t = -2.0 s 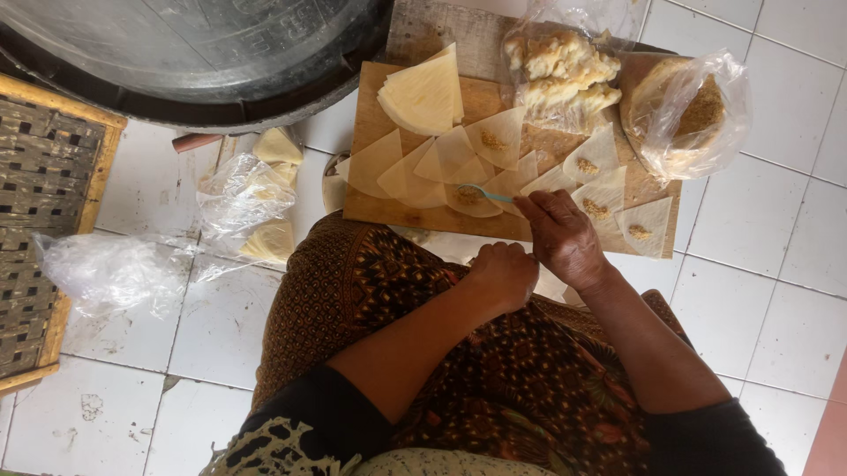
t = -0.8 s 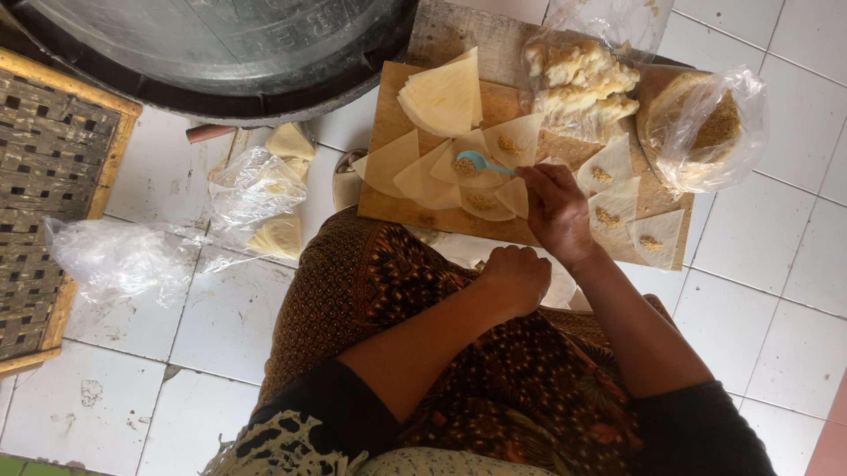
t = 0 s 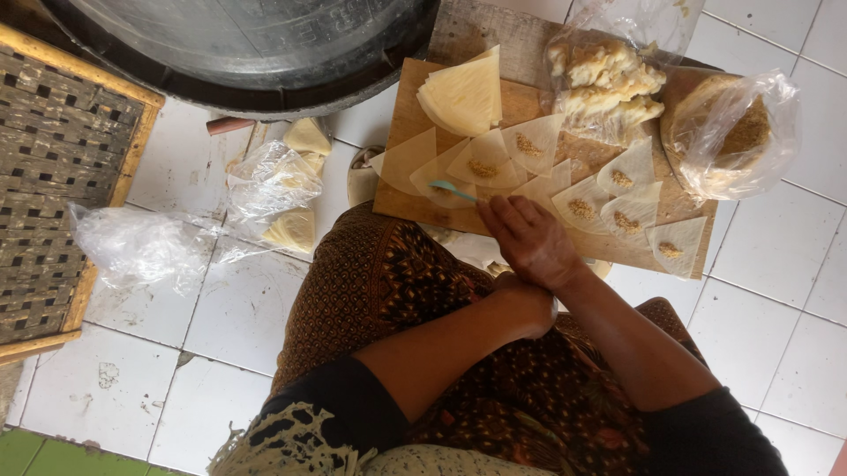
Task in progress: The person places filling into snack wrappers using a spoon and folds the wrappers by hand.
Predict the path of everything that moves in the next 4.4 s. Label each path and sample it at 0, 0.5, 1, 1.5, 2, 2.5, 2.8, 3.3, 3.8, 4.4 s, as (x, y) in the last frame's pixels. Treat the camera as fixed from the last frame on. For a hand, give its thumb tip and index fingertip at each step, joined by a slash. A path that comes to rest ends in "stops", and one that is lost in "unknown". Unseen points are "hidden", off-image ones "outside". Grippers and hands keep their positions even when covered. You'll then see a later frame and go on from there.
small teal plastic spoon: (461, 193) (793, 103) (746, 160) (795, 161) (618, 199) (582, 207) (576, 207) (589, 212) (808, 170) (767, 156)
left hand: (535, 315)/(531, 308) (541, 311)/(537, 301) (542, 307)/(543, 295) (546, 305)/(543, 293) (550, 282)/(531, 266) (519, 178)/(504, 179) (529, 194)/(506, 199) (533, 281)/(512, 279) (536, 287)/(517, 282) (537, 286)/(521, 277)
right hand: (504, 225)/(482, 200) (832, 173)/(806, 148) (767, 171)/(759, 159) (807, 193)/(812, 181) (662, 221)/(654, 208) (622, 224)/(612, 212) (616, 244)/(602, 220) (629, 226)/(618, 217) (830, 209)/(831, 195) (793, 179)/(786, 170)

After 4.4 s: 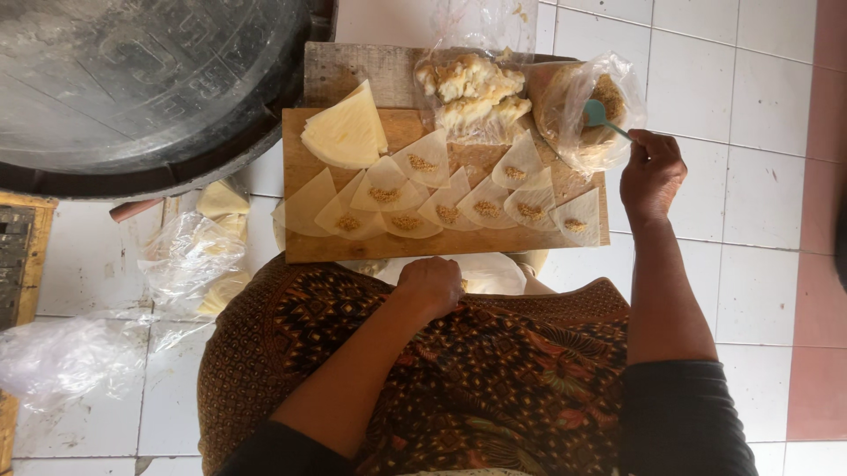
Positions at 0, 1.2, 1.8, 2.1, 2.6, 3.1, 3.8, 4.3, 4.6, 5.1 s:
small teal plastic spoon: (613, 127) (332, 205) (380, 169) (627, 110) (608, 120) (619, 121) (641, 117) (381, 180) (327, 207) (465, 90)
right hand: (638, 141)/(631, 135) (377, 212)/(359, 202) (436, 178)/(412, 176) (668, 123)/(652, 121) (636, 131)/(628, 121) (649, 127)/(636, 126) (669, 137)/(664, 126) (418, 179)/(408, 173) (372, 222)/(349, 210) (527, 138)/(517, 136)

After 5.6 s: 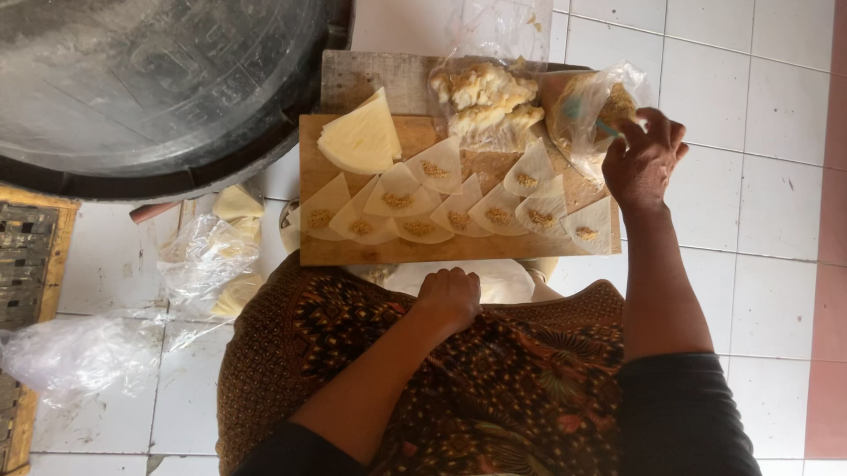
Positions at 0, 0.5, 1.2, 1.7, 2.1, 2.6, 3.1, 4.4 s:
left hand: (475, 306)/(463, 295) (478, 302)/(472, 294) (489, 308)/(475, 289) (484, 305)/(471, 284) (496, 293)/(486, 274) (559, 256)/(561, 226) (557, 259)/(557, 227) (555, 260)/(554, 227)
right hand: (632, 143)/(620, 130) (521, 160)/(502, 123) (612, 212)/(588, 199) (597, 228)/(584, 214) (599, 231)/(582, 210) (606, 237)/(582, 213) (607, 228)/(590, 204) (619, 241)/(593, 220)

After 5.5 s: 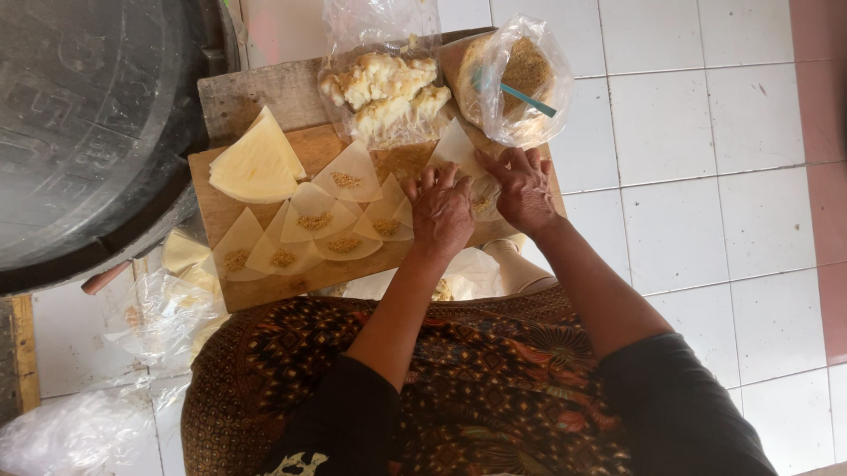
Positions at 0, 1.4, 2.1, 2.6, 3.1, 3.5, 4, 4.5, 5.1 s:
left hand: (467, 199)/(466, 180) (493, 191)/(492, 181) (502, 186)/(508, 169) (505, 196)/(507, 194) (503, 191)/(502, 190) (488, 197)/(495, 192) (489, 186)/(495, 185) (489, 182)/(497, 184) (504, 206)/(508, 174)
right hand: (519, 178)/(477, 156) (528, 205)/(538, 203) (543, 197)/(532, 184) (519, 203)/(515, 198) (523, 196)/(524, 192) (515, 203)/(513, 199) (518, 195)/(515, 193) (521, 193)/(518, 186) (515, 208)/(527, 174)

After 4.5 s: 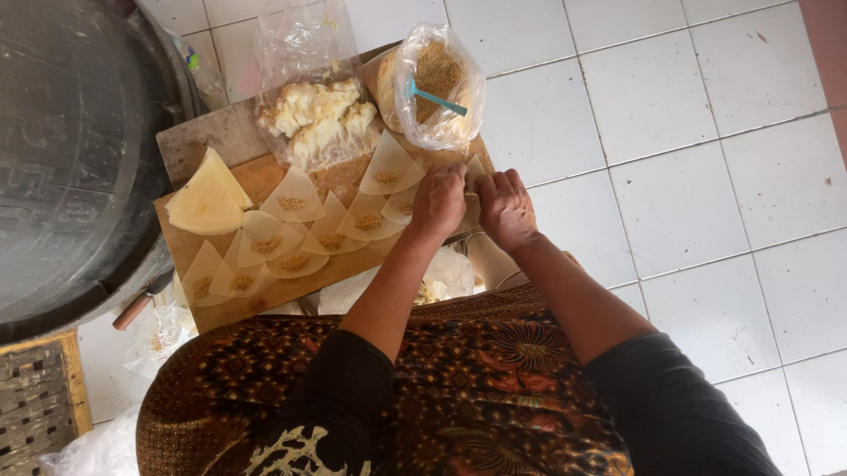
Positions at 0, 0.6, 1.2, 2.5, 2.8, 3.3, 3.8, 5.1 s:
triangular pastry wrapper with filling: (401, 206) (401, 206) (401, 206) (401, 206) (401, 206) (383, 226) (394, 225) (412, 228)
left hand: (453, 185)/(461, 185) (467, 207)/(465, 175) (467, 193)/(469, 158) (349, 227)/(348, 225) (391, 205)/(387, 202) (403, 207)/(399, 203) (410, 206)/(405, 202) (437, 208)/(436, 207)
right hand: (485, 191)/(481, 184) (476, 208)/(483, 172) (473, 195)/(482, 157) (441, 221)/(450, 219) (475, 190)/(490, 183) (455, 211)/(467, 203) (460, 213)/(470, 204) (461, 218)/(469, 208)

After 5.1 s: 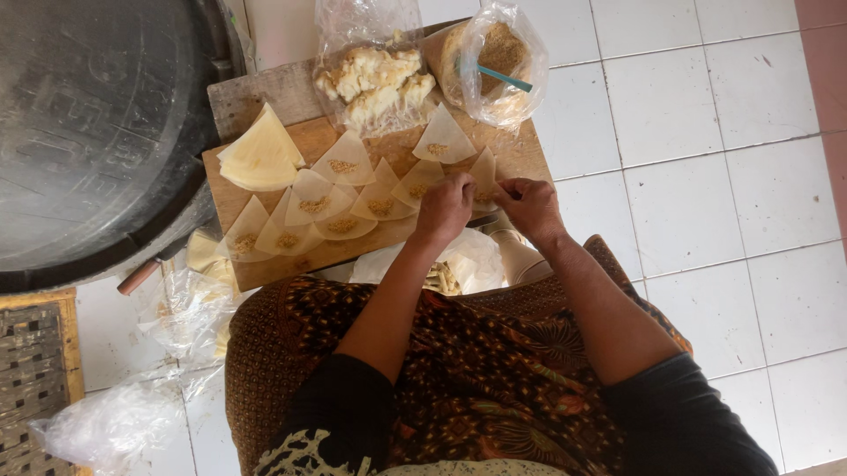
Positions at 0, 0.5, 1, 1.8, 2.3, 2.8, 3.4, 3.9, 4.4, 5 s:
triangular pastry wrapper with filling: (483, 185) (482, 186) (492, 184) (493, 176) (494, 179) (496, 179) (502, 175) stops
left hand: (474, 184)/(472, 183) (461, 191)/(451, 186) (475, 185)/(476, 181) (470, 195)/(482, 185) (469, 200)/(478, 189) (469, 205)/(478, 190) (463, 202)/(478, 188) (466, 204)/(480, 189) (475, 185)/(477, 178) (466, 191)/(469, 188)
right hand: (495, 196)/(501, 188) (499, 197)/(506, 192) (507, 196)/(501, 190) (486, 210)/(482, 207) (501, 196)/(497, 194) (498, 194)/(500, 198) (494, 199)/(495, 197) (494, 198)/(499, 199) (491, 194)/(495, 189) (488, 205)/(492, 197)

